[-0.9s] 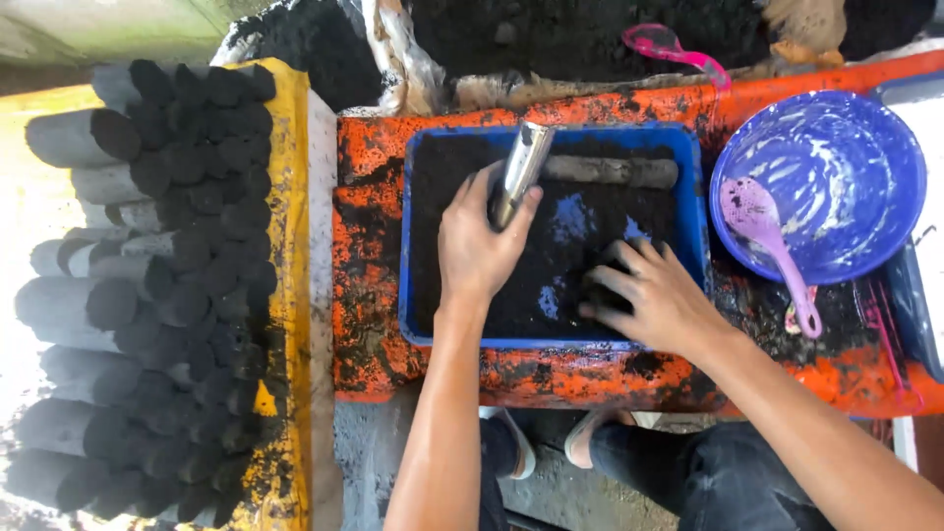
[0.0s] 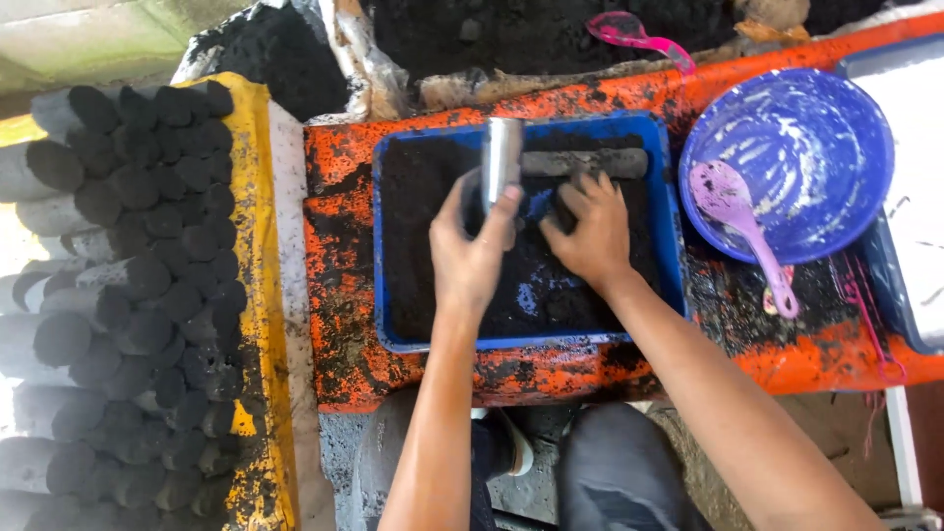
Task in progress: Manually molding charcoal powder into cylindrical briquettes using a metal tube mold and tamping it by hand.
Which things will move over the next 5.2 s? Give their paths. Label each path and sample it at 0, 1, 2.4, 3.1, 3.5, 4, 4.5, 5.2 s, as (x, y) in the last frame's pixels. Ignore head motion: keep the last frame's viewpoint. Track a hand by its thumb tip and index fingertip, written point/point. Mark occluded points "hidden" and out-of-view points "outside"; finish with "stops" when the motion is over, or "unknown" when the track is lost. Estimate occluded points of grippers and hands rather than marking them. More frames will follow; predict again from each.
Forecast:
shiny metal tube mold: (501, 165) (464, 171) (470, 164) (354, 167) (380, 166) (393, 171) (387, 176) (446, 191)
black charcoal lump: hidden hidden (561, 258) (599, 254) stops
left hand: (519, 181)/(490, 167) (483, 173)/(462, 164) (495, 174)/(456, 163) (362, 166)/(346, 148) (370, 159)/(351, 140) (384, 181)/(365, 160) (383, 188)/(356, 162) (446, 195)/(412, 164)
right hand: (545, 215)/(560, 202) (509, 275)/(494, 238) (562, 278)/(560, 234) (492, 301)/(486, 237) (475, 216)/(489, 182) (445, 184)/(467, 153) (459, 212)/(471, 186) (526, 232)/(527, 223)

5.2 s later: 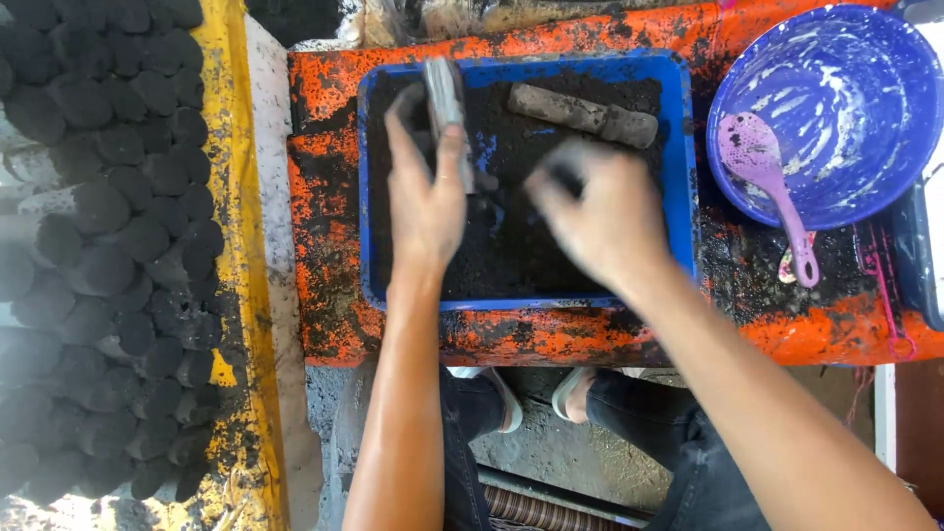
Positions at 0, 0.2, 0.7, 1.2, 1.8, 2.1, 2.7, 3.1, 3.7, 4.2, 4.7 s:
shiny metal tube mold: (450, 125) (449, 125) (441, 110) (422, 144) (440, 154) (438, 154) (437, 146) (528, 163) (478, 146) (498, 117) (532, 168)
charcoal-stained tamping rod: (583, 115) (588, 119) (490, 195) (508, 197) (554, 245) (549, 241) (545, 239) (562, 223) (585, 242) (715, 183) (675, 221)
left hand: (450, 127)/(412, 92) (450, 129)/(408, 89) (444, 107)/(384, 83) (417, 126)/(444, 115) (410, 113)/(441, 127) (417, 115)/(446, 123) (415, 112)/(448, 118) (530, 116)/(518, 119) (456, 117)/(482, 110) (517, 143)/(498, 99) (543, 189)/(566, 146)
right hand: (537, 179)/(539, 169) (599, 160)/(622, 99) (488, 260)/(507, 197) (515, 267)/(541, 222) (585, 325)/(601, 267) (582, 321)/(608, 266) (580, 310)/(582, 271) (550, 258)/(569, 259) (616, 309)/(622, 293) (724, 251)/(736, 208) (701, 273)/(729, 205)

